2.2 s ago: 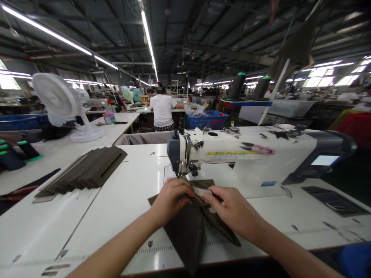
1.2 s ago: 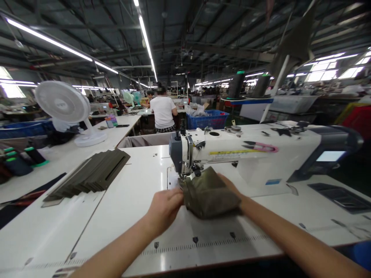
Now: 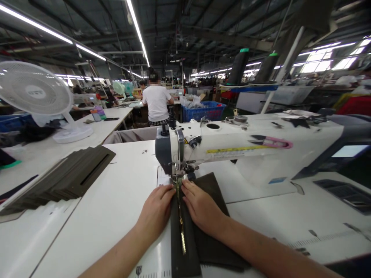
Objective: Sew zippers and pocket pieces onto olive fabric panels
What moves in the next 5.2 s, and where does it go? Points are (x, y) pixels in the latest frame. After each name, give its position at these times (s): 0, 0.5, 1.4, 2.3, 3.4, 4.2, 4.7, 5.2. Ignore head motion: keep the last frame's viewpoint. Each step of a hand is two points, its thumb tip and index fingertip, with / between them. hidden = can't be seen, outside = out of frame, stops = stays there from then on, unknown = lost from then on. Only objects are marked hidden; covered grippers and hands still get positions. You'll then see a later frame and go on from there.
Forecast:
olive zipper pocket panel with slotted facing: (203, 228) (202, 227) (203, 210) (203, 209) (199, 187) stops
left hand: (171, 199)/(178, 193) (176, 201)/(183, 196) (170, 203)/(180, 195) (173, 219)/(181, 213) (176, 194)/(181, 192) (169, 202)/(180, 192) stops
right hand: (186, 196)/(180, 186) (187, 198)/(179, 186) (185, 200)/(180, 196) (191, 242)/(184, 237) (187, 204)/(176, 196) (181, 178)/(185, 179) (180, 179)/(186, 178) (183, 177)/(186, 178)

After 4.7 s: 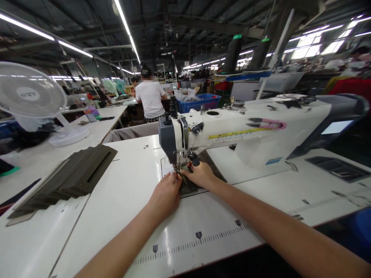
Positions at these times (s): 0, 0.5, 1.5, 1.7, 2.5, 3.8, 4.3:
left hand: (176, 190)/(185, 182) (177, 189)/(184, 182) (181, 187)/(185, 187) (181, 185)/(184, 185) (177, 182)/(180, 180) (178, 180)/(181, 181) (178, 179)/(180, 180)
right hand: (183, 169)/(188, 169) (186, 167)/(189, 168) (191, 189)/(183, 184) (191, 186)/(183, 180) (187, 179)/(183, 180) (187, 176)/(181, 175) (186, 175)/(181, 175)

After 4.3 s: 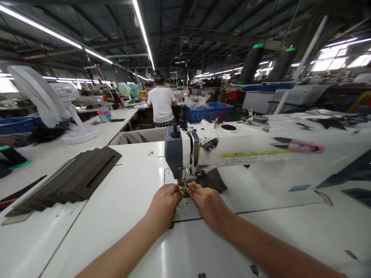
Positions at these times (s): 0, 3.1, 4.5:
olive zipper pocket panel with slotted facing: (209, 181) (221, 216) (213, 210)
left hand: (182, 195)/(184, 197) (195, 215)/(199, 215) (182, 192)/(184, 191)
right hand: (192, 192)/(185, 191) (214, 168)/(212, 166) (191, 193)/(187, 194)

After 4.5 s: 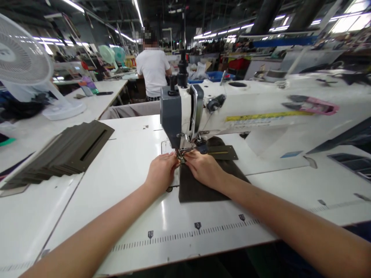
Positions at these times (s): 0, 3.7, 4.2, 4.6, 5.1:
olive fabric pocket with gold zipper: hidden outside outside outside (214, 200)
right hand: (187, 162)/(183, 164) outside outside unknown

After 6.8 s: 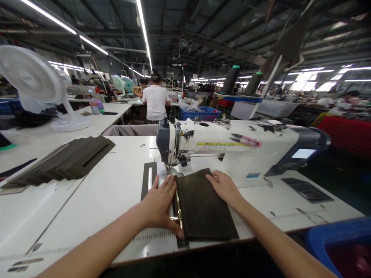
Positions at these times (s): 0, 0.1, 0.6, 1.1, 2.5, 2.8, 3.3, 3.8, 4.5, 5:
olive fabric pocket with gold zipper: (202, 207) (202, 206) (201, 204) (200, 204) (195, 206) (195, 210) (195, 202) (195, 203) (195, 193) (193, 191)
olive slotted rectangular facing strip: (149, 182) (149, 182) (149, 182) (155, 206) (177, 220) (173, 219) (170, 209) (171, 210) (172, 204) (173, 199)
left hand: (184, 233)/(181, 182) (184, 233)/(180, 182) (188, 244)/(184, 200) (149, 262)/(154, 205) (165, 201)/(174, 196) (163, 197)/(171, 195) (166, 197)/(173, 187) (164, 198)/(174, 190) (168, 185)/(174, 182) (168, 186)/(174, 181)
right hand: (209, 176)/(210, 181) (210, 177)/(210, 178) (186, 201)/(179, 186) (181, 204)/(176, 190) (179, 206)/(170, 191) (178, 202)/(171, 187) (171, 199)/(167, 182) (177, 205)/(170, 186) (178, 193)/(170, 180) (179, 193)/(169, 180)

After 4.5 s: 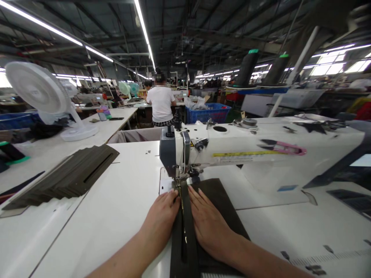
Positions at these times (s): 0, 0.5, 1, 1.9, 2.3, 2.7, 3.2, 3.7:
olive fabric pocket with gold zipper: (212, 216) (209, 212) (210, 213) (209, 210) (209, 211) (210, 214) (209, 202) (204, 191)
olive slotted rectangular facing strip: (183, 228) (184, 222) (185, 222) (185, 216) (183, 212) (186, 210) (186, 201) (184, 191)
left hand: (177, 204)/(184, 199) (178, 205)/(184, 197) (179, 206)/(184, 199) (178, 199)/(183, 197) (173, 207)/(183, 201) (176, 224)/(184, 216) (178, 210)/(184, 208) (177, 198)/(182, 196)
right hand: (191, 215)/(179, 197) (191, 214)/(178, 197) (193, 214)/(179, 196) (189, 206)/(179, 190) (186, 252)/(182, 243) (190, 260)/(180, 245) (190, 240)/(180, 231) (185, 212)/(178, 210)

